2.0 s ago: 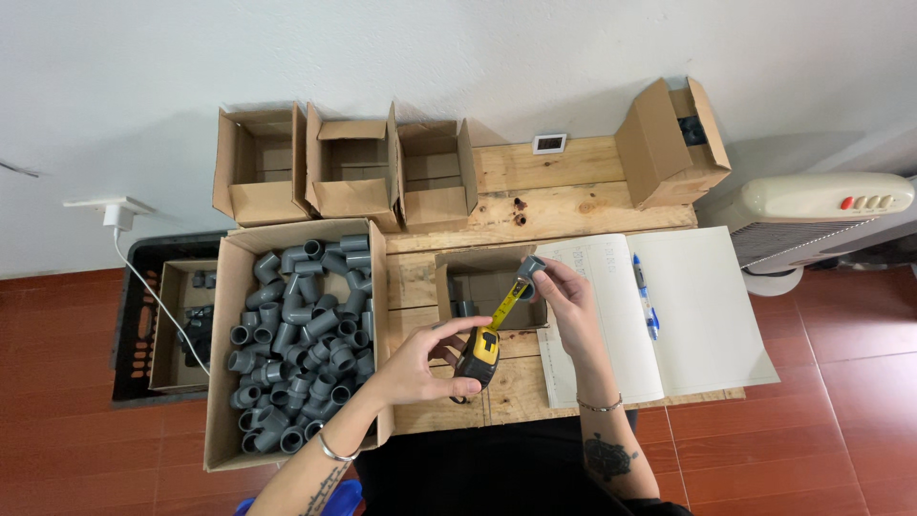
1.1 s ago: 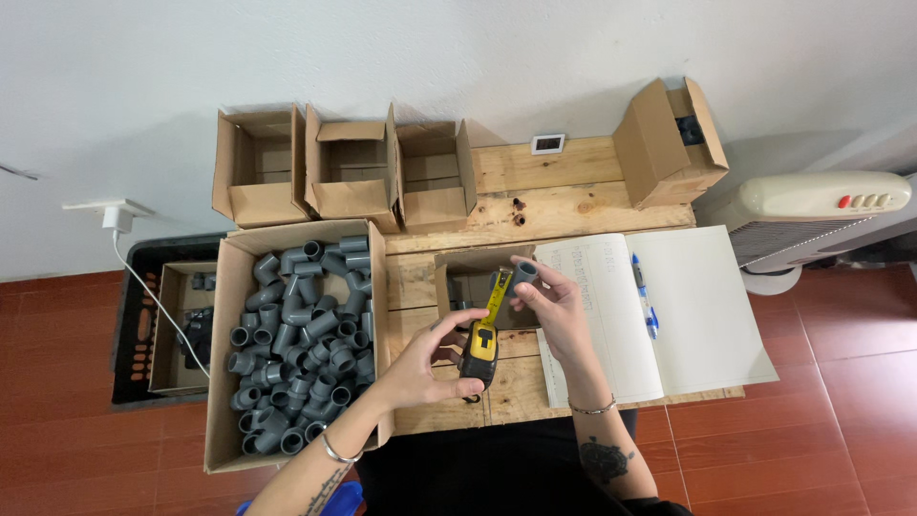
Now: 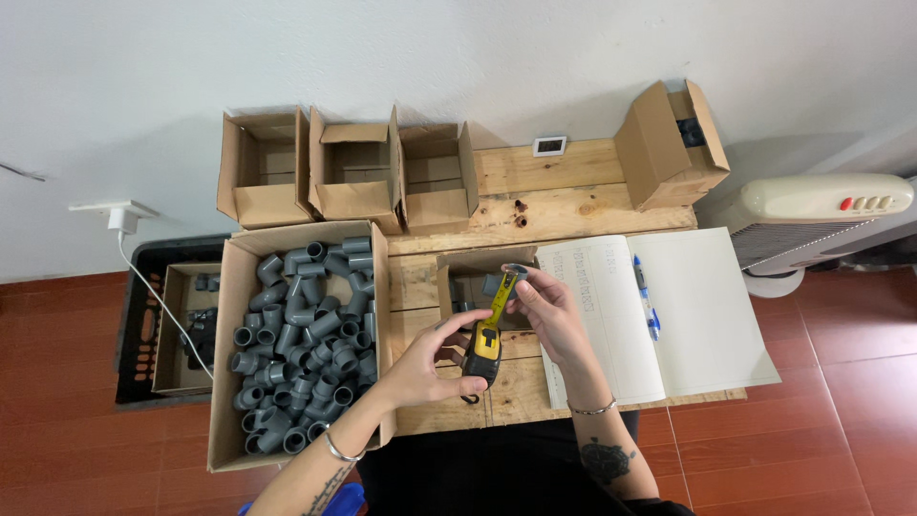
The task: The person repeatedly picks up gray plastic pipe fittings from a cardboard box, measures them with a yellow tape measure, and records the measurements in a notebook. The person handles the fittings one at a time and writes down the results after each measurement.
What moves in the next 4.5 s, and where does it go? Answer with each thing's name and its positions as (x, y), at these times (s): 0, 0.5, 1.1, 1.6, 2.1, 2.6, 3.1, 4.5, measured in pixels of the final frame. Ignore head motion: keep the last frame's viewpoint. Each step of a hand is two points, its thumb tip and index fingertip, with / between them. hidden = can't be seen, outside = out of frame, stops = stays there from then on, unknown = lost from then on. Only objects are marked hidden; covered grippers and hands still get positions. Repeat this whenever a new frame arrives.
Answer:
right hand: (520, 284)/(510, 268) (520, 282)/(510, 267) (522, 283)/(518, 263) (504, 290)/(511, 265) (507, 290)/(512, 266) (507, 289)/(512, 266) (513, 287)/(516, 264) (541, 275)/(507, 262)

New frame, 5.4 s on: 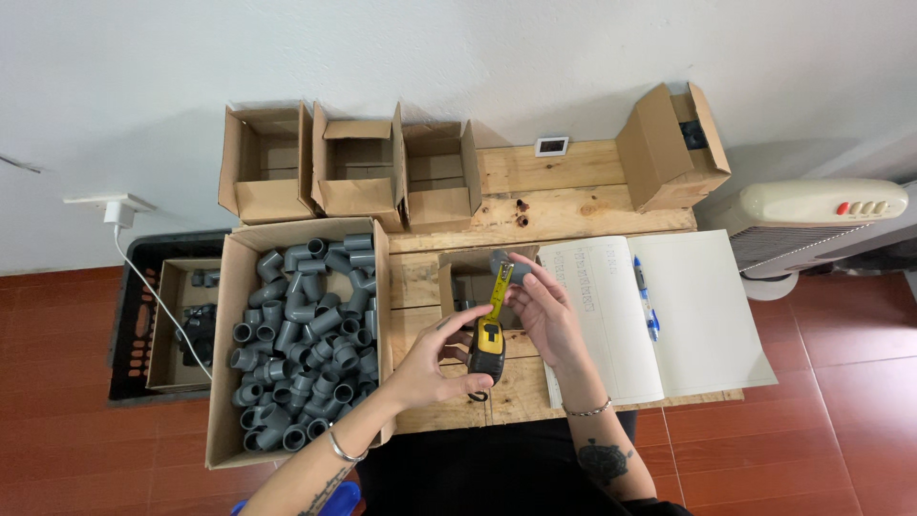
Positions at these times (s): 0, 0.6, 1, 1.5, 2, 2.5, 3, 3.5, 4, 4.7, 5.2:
yellow and black tape measure: (487, 350) (490, 352) (490, 352) (489, 352) (493, 397) (468, 383) stops
gray plastic elbow fitting: (509, 267) (507, 269) (507, 269) (506, 269) (538, 270) (533, 271) (486, 281) (467, 291) stops
blue ballpoint pen: (645, 295) (645, 295) (645, 295) (645, 295) (645, 295) (645, 295) (645, 295) (645, 295) (645, 295) (655, 275) (668, 273)
left hand: (493, 388)/(488, 310) (495, 393)/(491, 314) (495, 393)/(492, 314) (495, 392)/(493, 313) (491, 428)/(516, 375) (466, 418)/(476, 364) (474, 339)/(465, 311) (473, 350)/(460, 318) (466, 342)/(460, 317) stops
right hand: (528, 279)/(514, 255) (527, 278)/(512, 256) (526, 279)/(512, 256) (527, 279)/(513, 257) (569, 266)/(543, 261) (545, 287)/(544, 257) (490, 298)/(489, 269) (470, 291)/(473, 280) (580, 276)/(573, 270) (655, 269)/(665, 251) (643, 263)/(644, 264)

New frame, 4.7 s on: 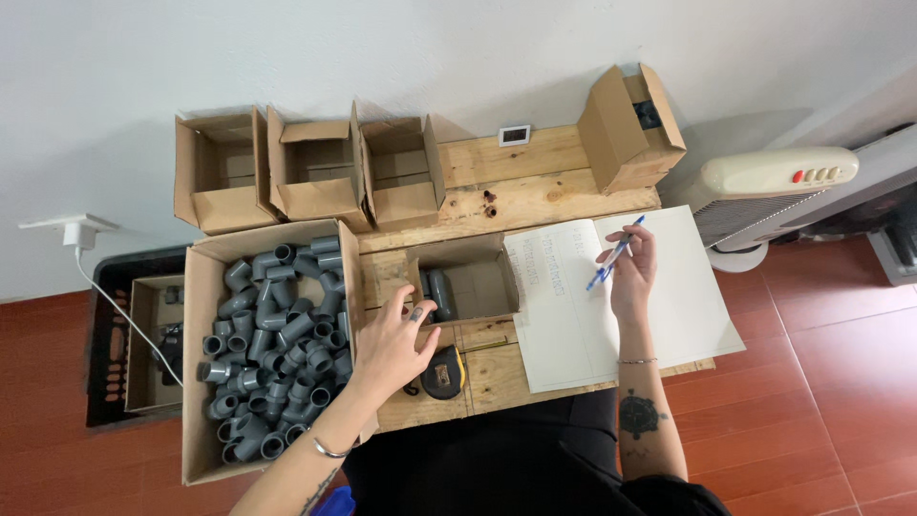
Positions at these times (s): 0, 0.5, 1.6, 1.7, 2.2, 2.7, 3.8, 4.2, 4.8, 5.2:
yellow and black tape measure: (443, 374) (443, 374) (443, 374) (443, 374) (443, 374) (443, 374) (443, 374) (451, 376) (450, 354) (459, 322)
gray plastic elbow fitting: hidden hidden hidden hidden hidden hidden (444, 304) (486, 270) (504, 256) (489, 255)
blue ballpoint pen: (616, 252) (629, 250) (615, 272) stops
left hand: (436, 330)/(433, 309) (437, 329)/(435, 308) (436, 332)/(434, 310) (435, 332)/(433, 310) (439, 329)/(436, 298) (280, 317)/(279, 301) (438, 323)/(447, 302) (452, 408)/(461, 364) (462, 395)/(462, 326) (462, 351)/(462, 290)
right hand: (619, 246)/(627, 228) (609, 242)/(609, 243) (636, 263)/(608, 253) (636, 268)/(606, 256) (576, 280)/(553, 272) (527, 301)/(505, 300) (442, 320)/(431, 285) (476, 281)/(480, 248) (498, 267)/(507, 233) (480, 265)/(486, 232)

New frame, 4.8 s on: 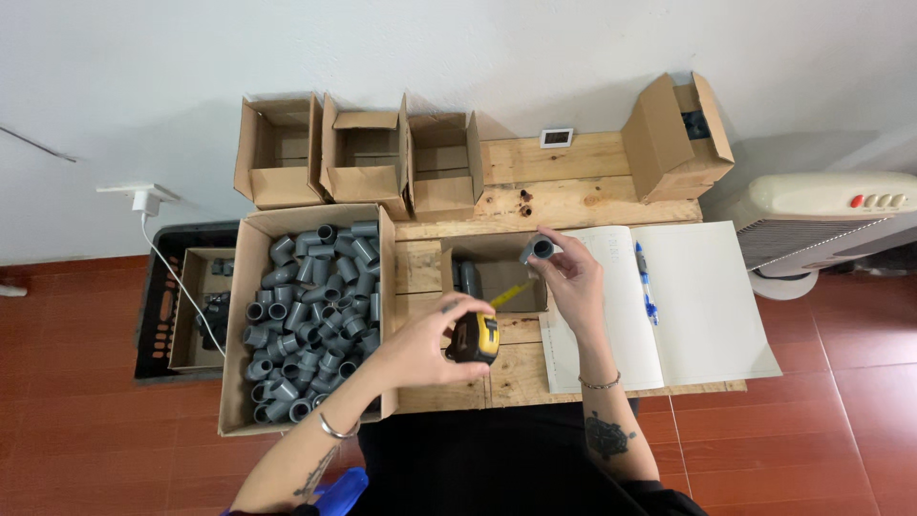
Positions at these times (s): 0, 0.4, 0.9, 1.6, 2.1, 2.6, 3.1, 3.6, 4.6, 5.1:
yellow and black tape measure: (476, 338) (486, 309) (483, 318) (484, 321) (483, 321) (485, 321) (485, 323) stops
gray plastic elbow fitting: (537, 249) (523, 247) (519, 253) (520, 254) (521, 254) (521, 254) (527, 246) (525, 246) (524, 246) (532, 252)
left hand: (485, 376)/(491, 311) (488, 336)/(493, 279) (484, 342)/(492, 289) (485, 343)/(492, 291) (485, 344)/(492, 292) (485, 345)/(493, 292) (487, 348)/(495, 293) stops
right hand: (530, 260)/(542, 228) (512, 256)/(522, 225) (513, 263)/(516, 230) (512, 264)/(516, 233) (511, 263)/(516, 233) (511, 264)/(515, 234) (524, 252)/(518, 242) (521, 252)/(515, 244) (520, 251)/(515, 247) (541, 250)/(529, 246)

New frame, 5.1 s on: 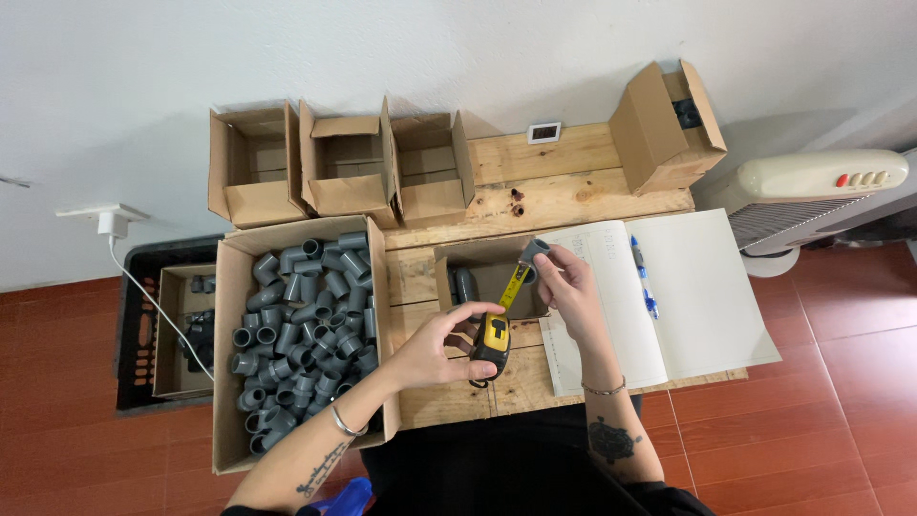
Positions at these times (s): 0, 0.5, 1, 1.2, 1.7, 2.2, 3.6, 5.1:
gray plastic elbow fitting: (532, 259) (533, 260) (533, 259) (533, 259) (533, 259) (524, 262) (512, 267) (512, 259)
left hand: (497, 376)/(502, 310) (499, 376)/(503, 312) (498, 376)/(503, 312) (499, 377)/(503, 313) (499, 376)/(503, 312) (497, 373)/(501, 311) (498, 369)/(500, 310) (498, 362)/(491, 292)
right hand: (541, 258)/(528, 253) (541, 257)/(528, 252) (542, 257)/(529, 252) (542, 257)/(528, 252) (542, 257)/(529, 252) (530, 266)/(533, 259) (525, 270)/(513, 258) (519, 273)/(519, 252)

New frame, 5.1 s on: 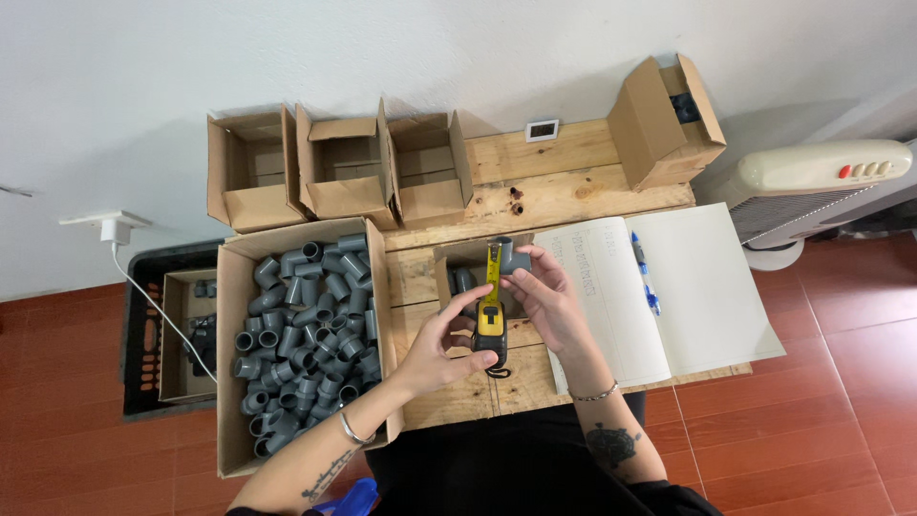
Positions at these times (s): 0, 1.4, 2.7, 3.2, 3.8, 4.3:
yellow and black tape measure: (490, 333) (490, 332) (499, 350) stops
gray plastic elbow fitting: (510, 258) (509, 259) (525, 268) stops
left hand: (497, 361)/(490, 291) (499, 361)/(489, 288) (505, 383)/(505, 306) stops
right hand: (517, 272)/(517, 251) (515, 272)/(516, 251) (544, 259)/(516, 254) stops

